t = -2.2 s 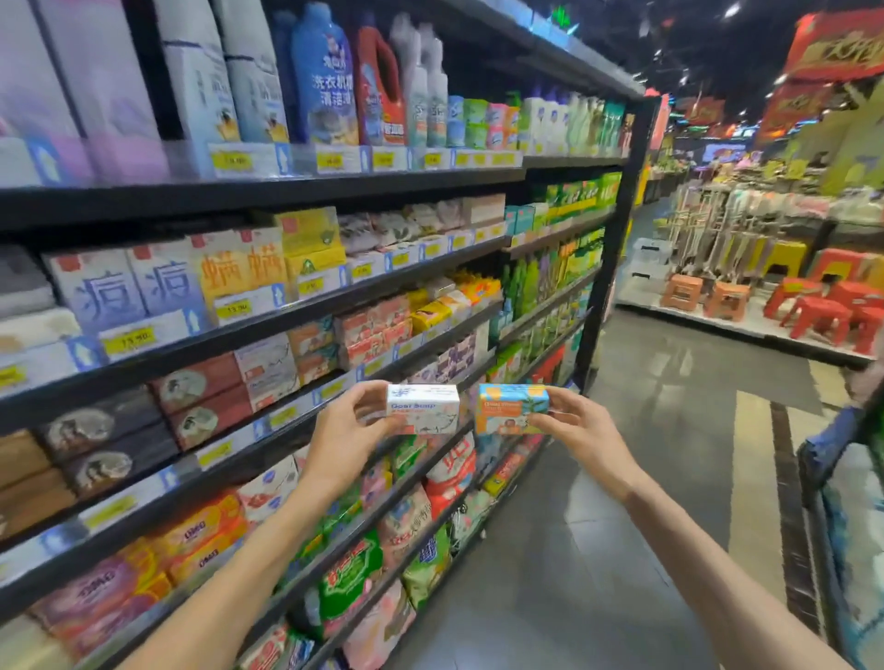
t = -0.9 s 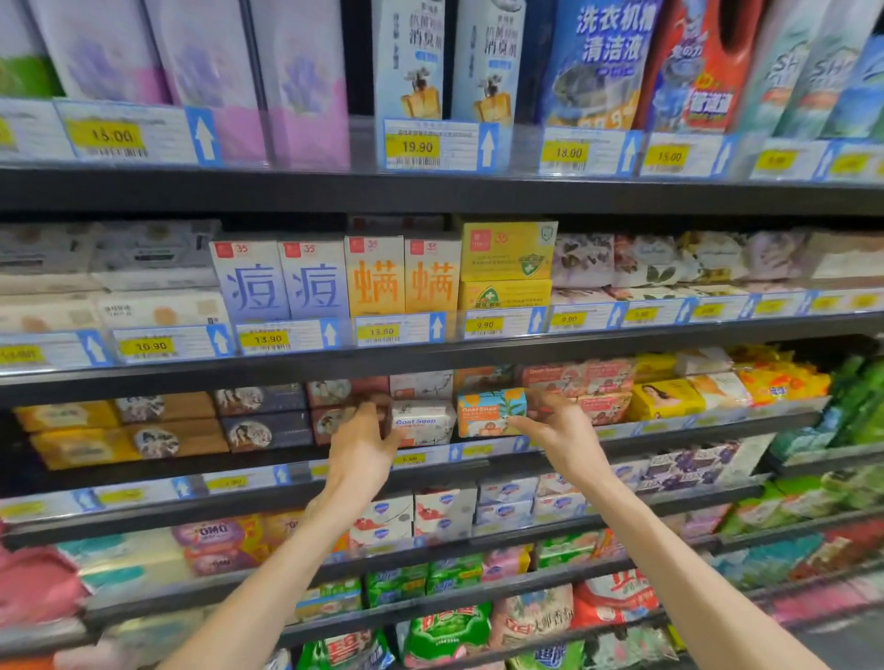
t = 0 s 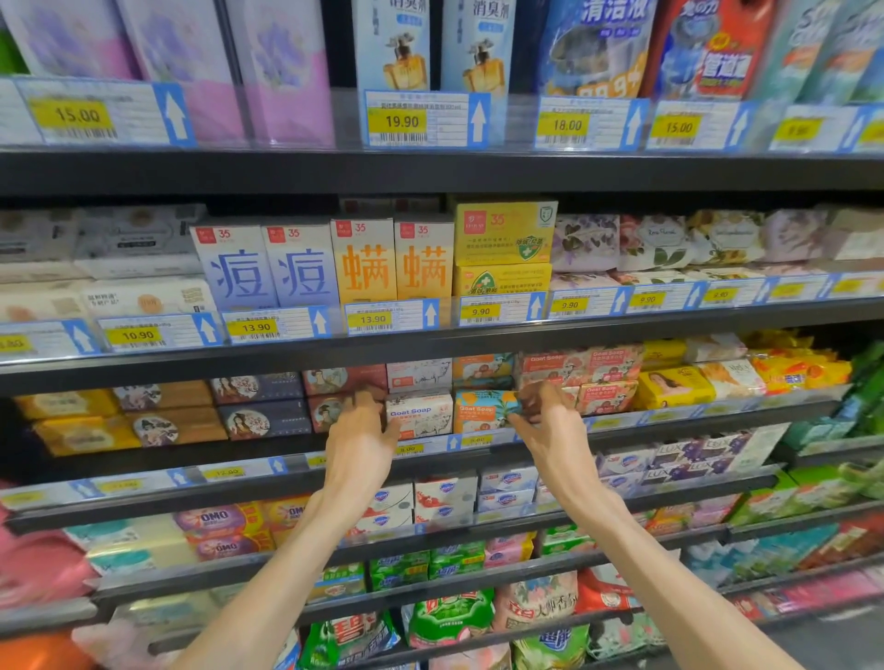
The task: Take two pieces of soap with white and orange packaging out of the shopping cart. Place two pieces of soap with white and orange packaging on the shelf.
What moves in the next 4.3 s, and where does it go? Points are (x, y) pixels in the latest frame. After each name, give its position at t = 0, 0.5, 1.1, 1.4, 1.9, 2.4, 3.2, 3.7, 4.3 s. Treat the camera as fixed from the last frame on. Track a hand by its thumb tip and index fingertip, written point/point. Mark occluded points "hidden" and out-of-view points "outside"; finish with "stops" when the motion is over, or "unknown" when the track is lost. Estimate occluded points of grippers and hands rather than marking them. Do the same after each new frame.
left hand: (396, 415)/(375, 406) (399, 414)/(379, 404) (401, 413)/(379, 400) (402, 414)/(379, 399) (399, 413)/(379, 405) (309, 500)/(287, 458) unknown
right hand: (513, 415)/(522, 403) (514, 408)/(520, 397) (512, 410)/(519, 406) (472, 420)/(475, 430) (477, 431)/(469, 434) (407, 469)/(398, 451) unknown

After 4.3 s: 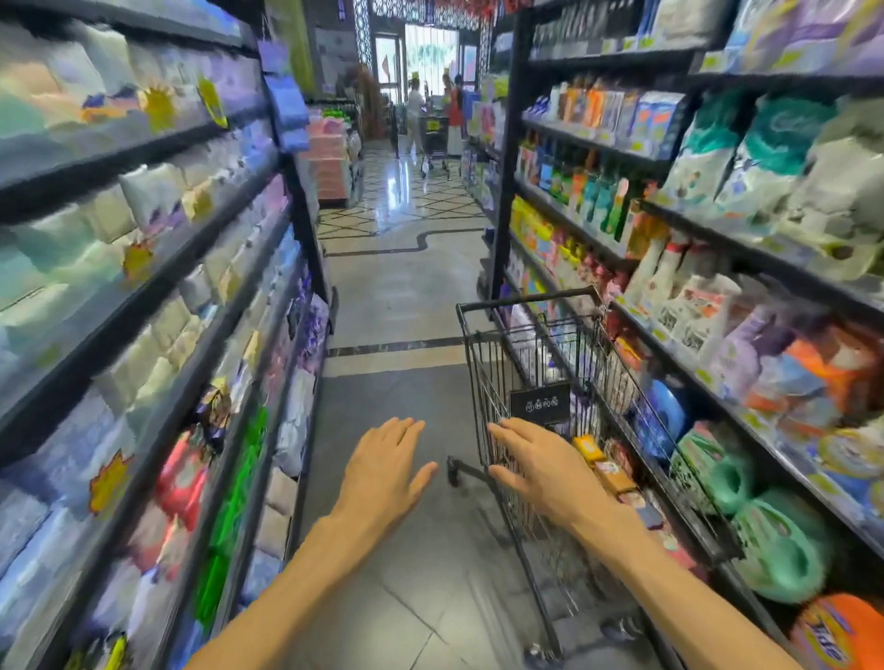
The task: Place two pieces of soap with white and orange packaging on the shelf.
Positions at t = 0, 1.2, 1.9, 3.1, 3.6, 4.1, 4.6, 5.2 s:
white soap box: hidden (558, 461) (558, 461) (552, 456) (553, 456) (587, 443) (677, 424) (849, 560)
orange and teal soap box: hidden (581, 488) (581, 488) (582, 488) (578, 492) (612, 479) (697, 471) outside
left hand: (432, 465)/(415, 425) (584, 358)/(591, 349) (557, 430)/(564, 426) (546, 450)/(554, 445) (546, 451)/(556, 446) (579, 436)/(589, 432) (662, 410)/(683, 405) (807, 515)/(868, 525)
right hand: (490, 465)/(491, 419) (614, 367)/(639, 361) (588, 444)/(604, 450) (582, 482)/(595, 499) (575, 494)/(591, 494) (611, 484)/(625, 487) (681, 479)/(710, 485) outside

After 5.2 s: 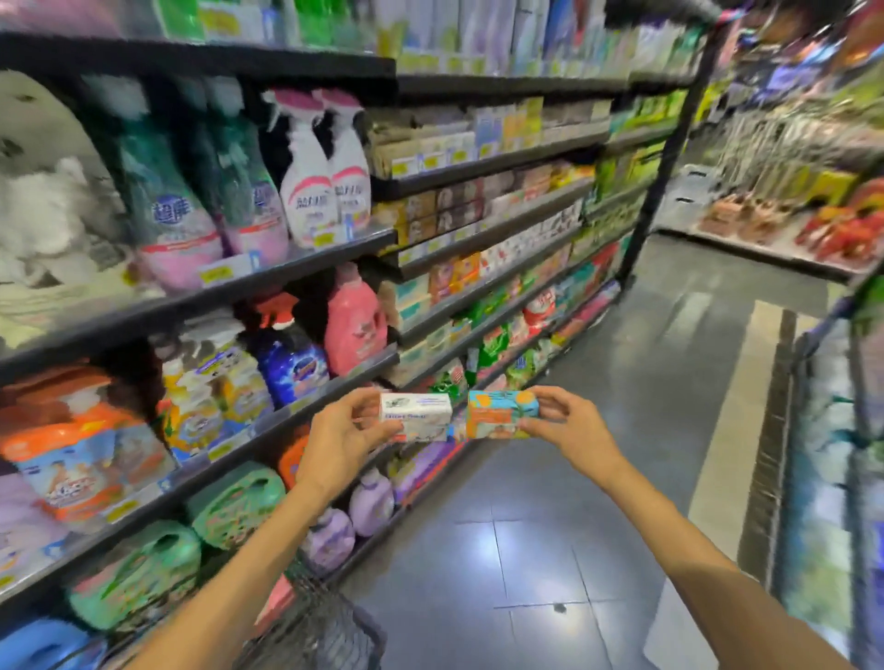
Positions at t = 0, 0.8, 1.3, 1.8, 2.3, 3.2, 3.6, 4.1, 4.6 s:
white soap box: (414, 416) (607, 272) (588, 212) (547, 186) (520, 183) (514, 179) stops
orange and teal soap box: (501, 414) (675, 284) (637, 218) (576, 187) (535, 186) (523, 187) stops
left hand: (400, 431)/(388, 401) (598, 277)/(592, 259) (580, 215)/(574, 203) (538, 192)/(531, 181) (509, 191)/(498, 184) (503, 186)/(492, 191) (500, 192)/(485, 191) stops
right hand: (525, 431)/(528, 403) (693, 293)/(694, 277) (650, 223)/(650, 211) (587, 188)/(582, 179) (546, 185)/(540, 176) (533, 182)/(528, 176) stops

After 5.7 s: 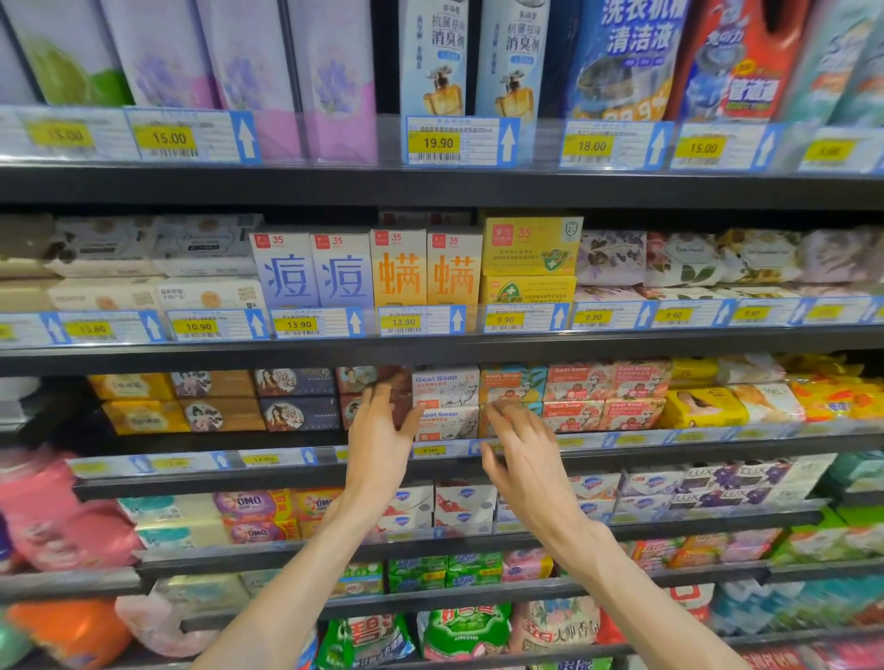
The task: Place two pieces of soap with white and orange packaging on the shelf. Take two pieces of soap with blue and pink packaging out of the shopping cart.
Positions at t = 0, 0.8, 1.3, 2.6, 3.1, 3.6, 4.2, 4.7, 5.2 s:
white soap box: (445, 388) (424, 397) stops
left hand: (419, 406)/(401, 385) outside unknown
right hand: (489, 447)/(490, 411) outside unknown

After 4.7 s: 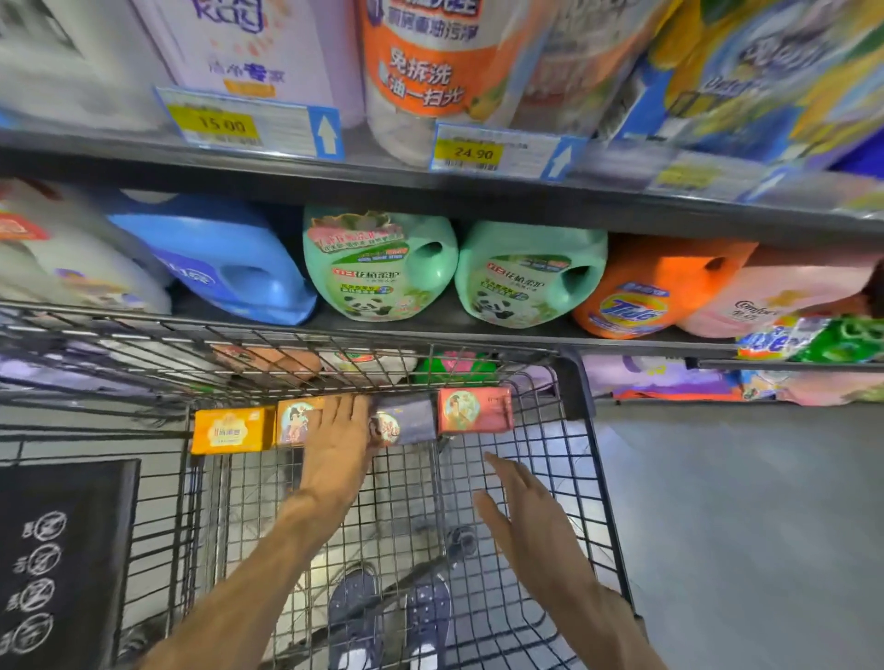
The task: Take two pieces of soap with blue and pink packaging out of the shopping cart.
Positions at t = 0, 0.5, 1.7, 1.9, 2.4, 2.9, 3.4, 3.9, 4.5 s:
dark blue soap box: (403, 421) (393, 442) (367, 477) (385, 467) hidden hidden hidden hidden hidden
pink soap box: (474, 409) (470, 408) (463, 448) (509, 468) outside hidden hidden hidden hidden
left hand: (382, 452)/(368, 408) (373, 462)/(364, 427) (341, 511)/(332, 466) (345, 502)/(340, 446) unknown
right hand: (476, 491)/(486, 450) (480, 415)/(499, 408) (484, 463)/(486, 442) (545, 506)/(555, 461) unknown

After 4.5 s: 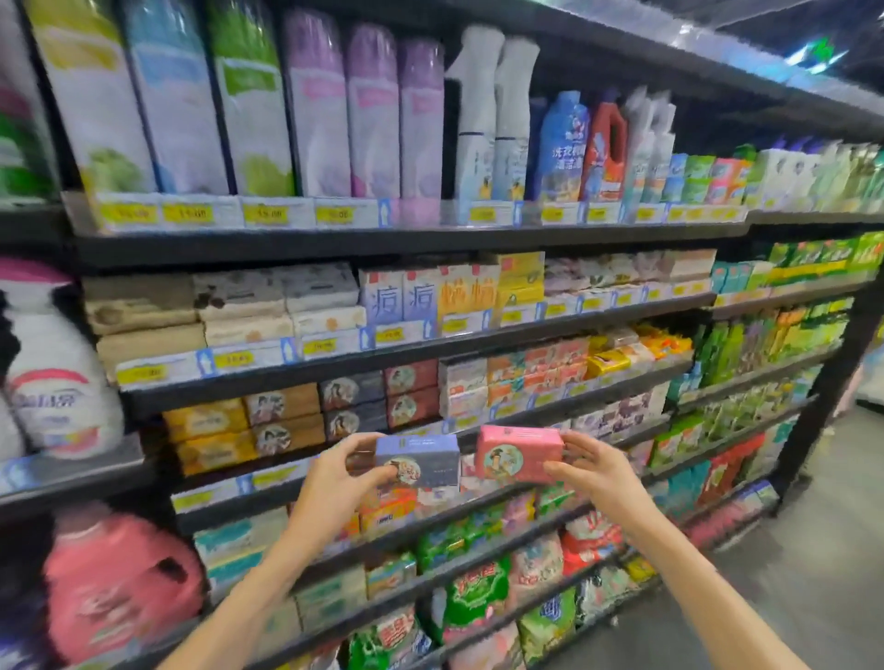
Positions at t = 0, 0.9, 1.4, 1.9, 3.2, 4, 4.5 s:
dark blue soap box: (417, 461) (367, 419) (359, 422) (358, 422) (363, 420) (364, 420) (371, 418)
pink soap box: (519, 455) (438, 400) (421, 402) (418, 407) (418, 407) (418, 405) (435, 403)
left hand: (399, 471)/(388, 441) (348, 425)/(330, 411) (341, 428)/(325, 415) (341, 428)/(324, 415) (345, 425)/(330, 412) (347, 425)/(329, 409) (310, 474)/(293, 453)
right hand: (548, 468)/(549, 440) (460, 404)/(462, 383) (444, 406)/(444, 389) (440, 409)/(443, 389) (436, 406)/(446, 406) (414, 412)/(428, 414) (374, 441)/(370, 431)

